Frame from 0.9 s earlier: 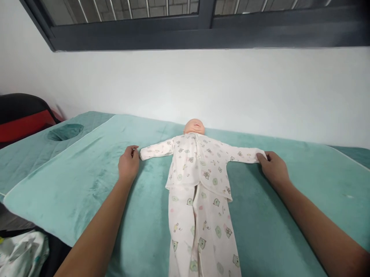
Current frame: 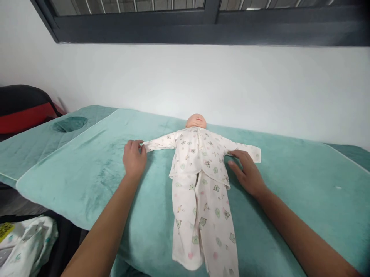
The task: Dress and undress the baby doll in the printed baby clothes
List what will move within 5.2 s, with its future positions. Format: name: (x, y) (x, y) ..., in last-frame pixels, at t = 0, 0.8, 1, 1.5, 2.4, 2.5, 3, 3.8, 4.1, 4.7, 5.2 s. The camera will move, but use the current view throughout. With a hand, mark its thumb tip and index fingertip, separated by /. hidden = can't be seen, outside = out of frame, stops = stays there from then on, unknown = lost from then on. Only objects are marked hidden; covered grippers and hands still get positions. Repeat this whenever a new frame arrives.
baby doll: (197, 134) (197, 134) (197, 134) (197, 134) (197, 134) (197, 134) (197, 134) (197, 134) (199, 135) (213, 133) (211, 132)
printed baby shirt: (199, 153) (198, 152) (198, 152) (198, 152) (198, 152) (198, 152) (198, 152) (198, 152) (200, 151) (213, 145) (212, 143)
printed baby pants: (202, 219) (201, 211) (200, 209) (199, 211) (199, 219) (199, 219) (201, 227) (201, 227) (202, 220) (211, 206) (214, 205)
left hand: (144, 146)/(144, 143) (193, 263)/(190, 235) (188, 247)/(188, 227) (175, 251)/(179, 236) (171, 255)/(180, 246) (172, 260)/(184, 252) outside (180, 170)/(172, 161) (193, 154)/(190, 147) (203, 151)/(197, 145) (201, 156)/(195, 149)
right hand: (230, 162)/(228, 154) (211, 275)/(221, 248) (213, 251)/(217, 233) (233, 272)/(230, 254) outside outside outside (226, 181)/(221, 169) (221, 155)/(221, 164) (236, 155)/(226, 152) unknown

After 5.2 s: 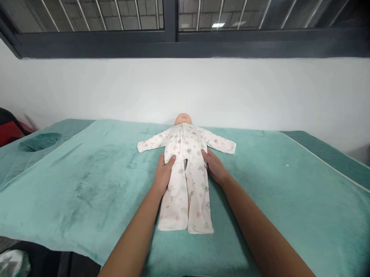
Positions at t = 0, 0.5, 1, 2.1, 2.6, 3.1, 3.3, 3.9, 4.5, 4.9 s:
white garment with teal prints: (14, 265) (14, 265) (14, 265) hidden hidden hidden (176, 168) (246, 164) (261, 183) (261, 183)
left hand: (174, 155)/(170, 150) (167, 155)/(166, 152) (163, 191)/(164, 187) unknown

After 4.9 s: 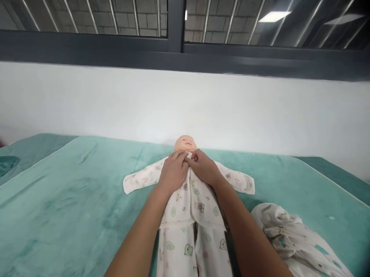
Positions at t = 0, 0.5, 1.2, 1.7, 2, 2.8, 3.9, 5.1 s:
left hand: (184, 161)/(189, 153) (184, 160)/(189, 155) (183, 161)/(191, 153) (183, 160)/(192, 153) (184, 162)/(193, 158) (185, 171)/(194, 164) (187, 180)/(195, 175) (187, 187)/(195, 181)
right hand: (187, 157)/(193, 161) (189, 161)/(186, 166) (192, 156)/(191, 160) (194, 153)/(193, 156) (198, 154)/(198, 158) (192, 172)/(196, 175) (201, 172)/(204, 176) (200, 191)/(198, 194)

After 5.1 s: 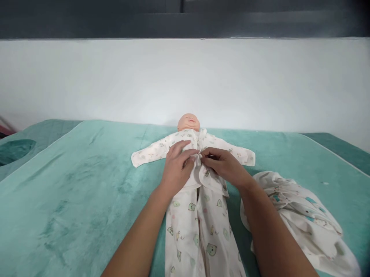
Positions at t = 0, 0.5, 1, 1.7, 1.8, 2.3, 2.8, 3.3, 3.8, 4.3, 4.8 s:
printed baby shirt: (197, 163) (196, 163) (196, 163) (196, 162) (196, 162) (197, 162) (197, 162) (197, 160) (198, 160) (199, 160) (225, 161)
left hand: (192, 158)/(199, 153) (189, 157)/(198, 154) (187, 160)/(198, 154) (189, 160)/(199, 152) (190, 160)/(199, 154) (190, 159)/(200, 156) (191, 157)/(198, 157) (200, 162)/(198, 154) (192, 159)/(193, 160) (192, 156)/(196, 158) (144, 146)/(142, 146)
right hand: (204, 159)/(202, 163) (200, 156)/(198, 157) (199, 154)/(198, 156) (199, 151)/(202, 158) (200, 152)/(202, 157) (203, 151)/(203, 155) (203, 151)/(204, 155) (203, 150)/(204, 155) (209, 148)/(211, 155) (217, 151)/(222, 152) (249, 162)/(250, 159)

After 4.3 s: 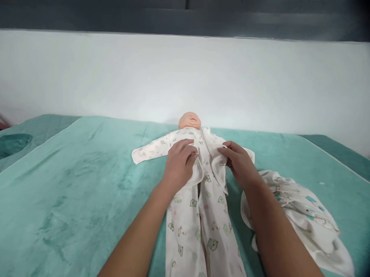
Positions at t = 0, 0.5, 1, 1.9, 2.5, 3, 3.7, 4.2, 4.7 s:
printed baby shirt: (199, 158) (225, 159) (227, 156) (221, 152) (224, 155) (229, 157) (228, 158) (161, 154) (157, 157)
left hand: (194, 154)/(197, 155) (146, 142)/(143, 142) (134, 142)/(133, 140) (164, 148)/(163, 138) (161, 144)/(160, 138) (152, 143)/(152, 145) (147, 143)/(147, 145) (154, 143)/(150, 142) (136, 149)/(141, 146)
right hand: (218, 149)/(223, 151) (249, 161)/(249, 158) (250, 160)/(250, 156) (232, 146)/(236, 148) (228, 140)/(231, 141) (238, 144)/(243, 150) (246, 156)/(247, 150) (174, 139)/(173, 134) (175, 140)/(174, 135)

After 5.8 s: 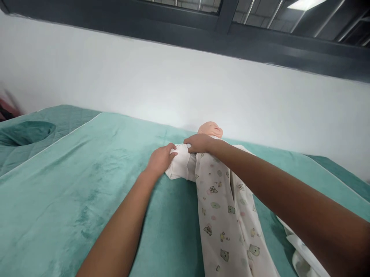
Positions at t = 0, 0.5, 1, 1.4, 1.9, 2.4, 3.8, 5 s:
baby doll: (212, 138) (220, 139) (228, 140) (220, 141) (216, 143) (220, 144) (210, 140) (217, 144)
printed baby shirt: (183, 163) (185, 162) (191, 164) (190, 166) (186, 168) (267, 175) (244, 172) (247, 175)
printed baby pants: (228, 217) (234, 219) (240, 218) (237, 219) (236, 215) (244, 220) stops
left hand: (175, 153)/(175, 150) (166, 154)/(172, 151) (160, 157)/(166, 154) (176, 155)/(176, 141) (173, 156)/(171, 156) (212, 152)/(212, 147) (235, 156)/(236, 153) (224, 149)/(221, 145)
right hand: (188, 152)/(187, 150) (192, 148)/(194, 145) (203, 138)/(206, 137) (191, 148)/(193, 144) (219, 143)/(214, 140) (244, 161)/(240, 152) (257, 157)/(251, 155) (267, 155)/(265, 152)

